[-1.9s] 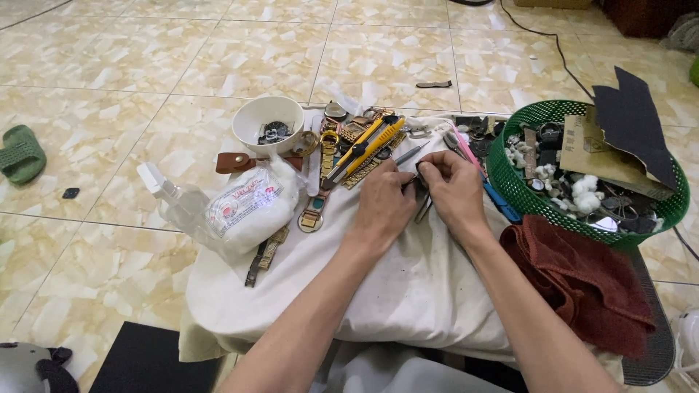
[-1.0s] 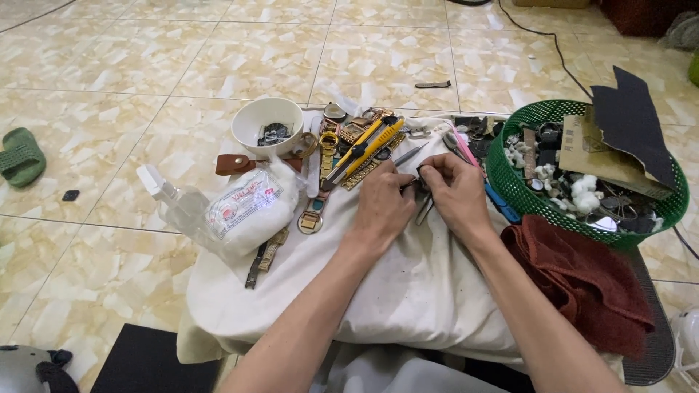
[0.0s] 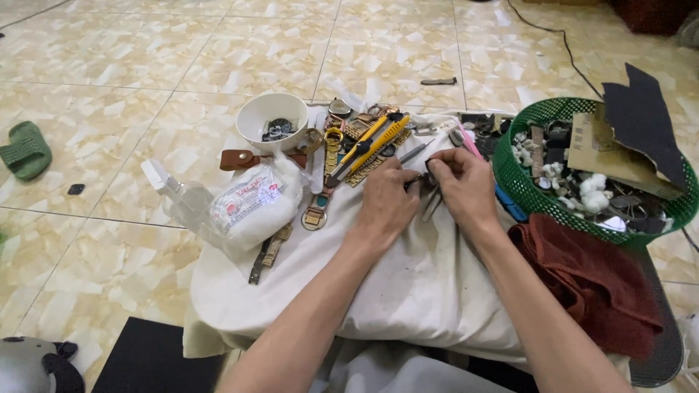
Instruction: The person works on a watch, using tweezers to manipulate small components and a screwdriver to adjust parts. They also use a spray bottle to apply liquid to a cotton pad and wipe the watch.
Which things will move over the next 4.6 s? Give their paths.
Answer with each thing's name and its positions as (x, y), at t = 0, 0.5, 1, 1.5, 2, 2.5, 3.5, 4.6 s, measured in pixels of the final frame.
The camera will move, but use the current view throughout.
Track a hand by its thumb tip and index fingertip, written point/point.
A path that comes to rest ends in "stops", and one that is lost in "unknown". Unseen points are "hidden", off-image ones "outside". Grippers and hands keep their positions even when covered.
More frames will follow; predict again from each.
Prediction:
metal tweezers: (431, 205) (431, 205) (431, 205) (431, 205) (431, 205) (431, 205) (453, 207) (445, 205)
right hand: (433, 162)/(431, 160) (439, 161)/(440, 158) (434, 181)/(435, 176) (444, 171)/(447, 168) (432, 170)/(431, 168) (436, 169)/(434, 166) (450, 176)/(466, 176) (435, 185)/(433, 187)

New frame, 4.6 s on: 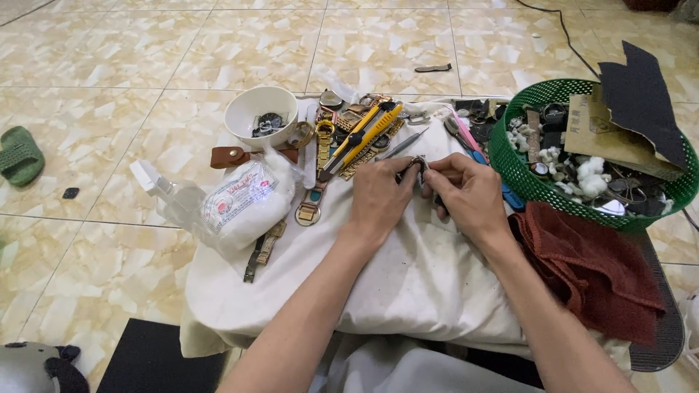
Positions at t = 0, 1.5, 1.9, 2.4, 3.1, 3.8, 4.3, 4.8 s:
metal tweezers: (436, 194) hidden hidden hidden (436, 179) (436, 182) (438, 168) (436, 174)
left hand: (416, 165)/(414, 161) (416, 165)/(409, 150) (416, 164)/(404, 155) (417, 168)/(404, 160) (417, 169)/(405, 160) (416, 168)/(405, 160) (409, 163)/(404, 150) (411, 167)/(405, 160)
right hand: (429, 175)/(426, 176) (432, 172)/(432, 172) (430, 172)/(432, 170) (427, 176)/(432, 171) (426, 176)/(428, 173) (426, 179)/(426, 171) (436, 175)/(441, 164) (432, 175)/(435, 166)

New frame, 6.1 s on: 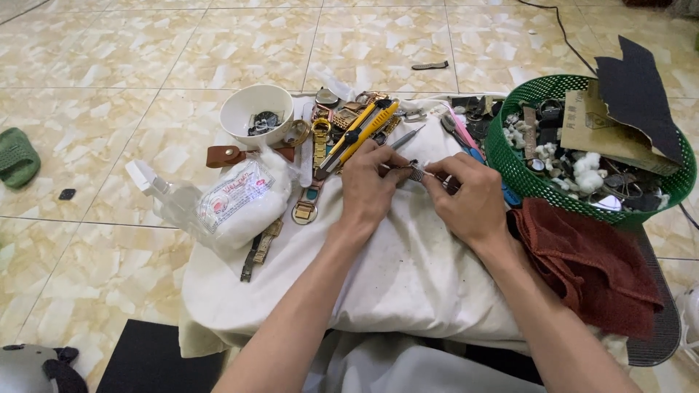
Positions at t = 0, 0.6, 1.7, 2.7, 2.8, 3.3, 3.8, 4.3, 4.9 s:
gray precision screwdriver: (404, 139) (404, 139) (404, 139) (450, 143) (454, 144) (465, 142) (461, 142) stops
right hand: (426, 177)/(429, 168) (428, 180)/(431, 173) (436, 174)/(439, 168) (445, 144)/(453, 141) (438, 153)/(442, 146) (443, 148)/(448, 142) (438, 151)/(442, 145) (436, 151)/(442, 146) (431, 155)/(436, 151)

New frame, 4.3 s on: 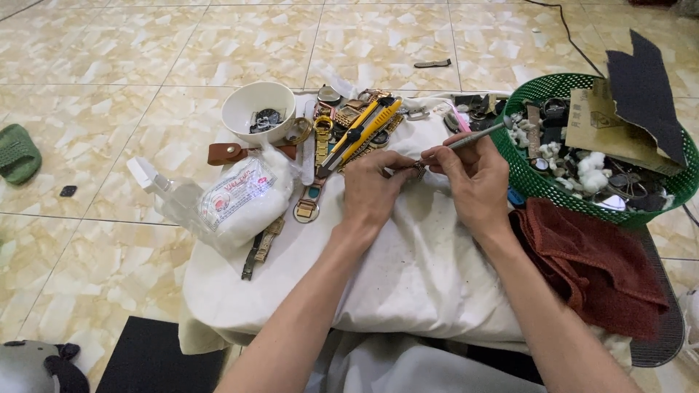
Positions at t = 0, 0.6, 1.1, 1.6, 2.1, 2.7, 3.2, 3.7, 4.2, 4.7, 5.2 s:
metal-band wristwatch: (416, 169) (416, 170) (416, 170) (414, 166) (414, 164) (399, 165) (396, 165) (390, 153) (394, 161) stops
metal tweezers: hidden hidden hidden hidden hidden hidden (441, 170) (437, 158) (435, 164) (302, 146) (270, 147)
gray precision screwdriver: (465, 141) (461, 142) (469, 147) (463, 155) (451, 167) (449, 166) (432, 141) stops
left hand: (412, 172)/(411, 160) (408, 174)/(414, 161) (410, 173)/(410, 161) (407, 166)/(406, 157) (408, 167)/(409, 156) (412, 168)/(400, 150) (408, 169)/(397, 154) (399, 148)/(389, 152) (396, 162)/(395, 155) (282, 160)/(242, 143) (280, 181)/(240, 160)
right hand: (440, 149)/(445, 144) (434, 153)/(439, 149) (436, 149)/(442, 150) (437, 151)/(436, 145) (426, 162)/(429, 147) (427, 160)/(429, 146) (460, 163)/(464, 117) (447, 163)/(446, 157) (435, 166)/(441, 165) (306, 149)/(308, 145) (283, 152)/(295, 146)

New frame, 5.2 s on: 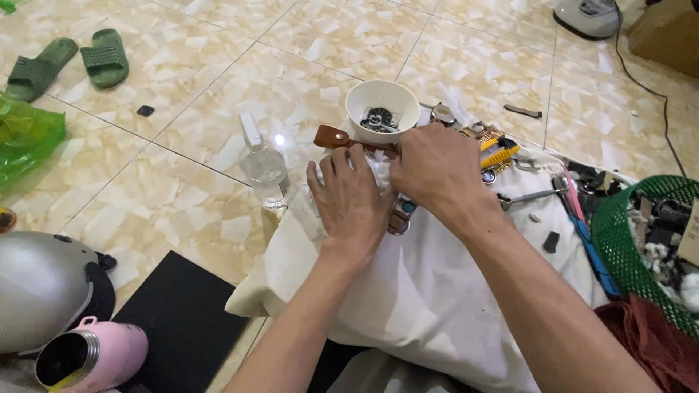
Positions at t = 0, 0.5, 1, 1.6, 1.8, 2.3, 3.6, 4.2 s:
metal tweezers: (391, 152) (390, 158) (396, 156) (404, 141) (404, 131) (337, 133) (303, 126) (307, 128)
plastic bag of cotton wool: (347, 191) (348, 190) (352, 189) (365, 185) (339, 194) stops
small white cotton tuft: hidden (377, 154) (380, 155) (386, 136) (390, 117) (321, 131) hidden hidden
left hand: (386, 186)/(360, 154) (393, 181)/(360, 156) (390, 182)/(361, 156) (399, 179)/(365, 137) (398, 137)/(370, 88) (316, 125)/(316, 121) (291, 139)/(306, 133) (303, 145)/(301, 139)
right hand: (405, 162)/(414, 159) (395, 160)/(394, 166) (402, 162)/(405, 156) (411, 139)/(403, 148) (418, 130)/(405, 139) (345, 138)/(344, 134) (310, 129)/(310, 126) (314, 132)/(316, 132)

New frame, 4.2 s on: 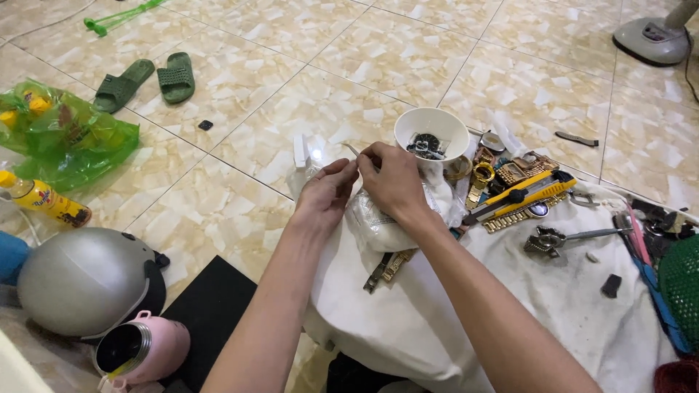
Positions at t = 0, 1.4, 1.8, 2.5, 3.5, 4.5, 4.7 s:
metal tweezers: (355, 152) (350, 160) (348, 164) (347, 166) (328, 175) (324, 171) (324, 171)
small white cotton tuft: hidden (332, 160) (333, 159) (332, 162) (310, 173) stops
left hand: (348, 166)/(346, 161) (325, 165)/(329, 162) (331, 165)/(335, 157) (326, 165)/(334, 158) (319, 196)/(295, 193) (323, 179)/(301, 152) (323, 180)/(301, 152)
right hand: (361, 156)/(363, 156) (356, 163)/(358, 160) (355, 167)/(354, 165) (353, 170)/(355, 170) (341, 176)/(341, 178) (334, 171)/(331, 172) (334, 173)/(331, 173)

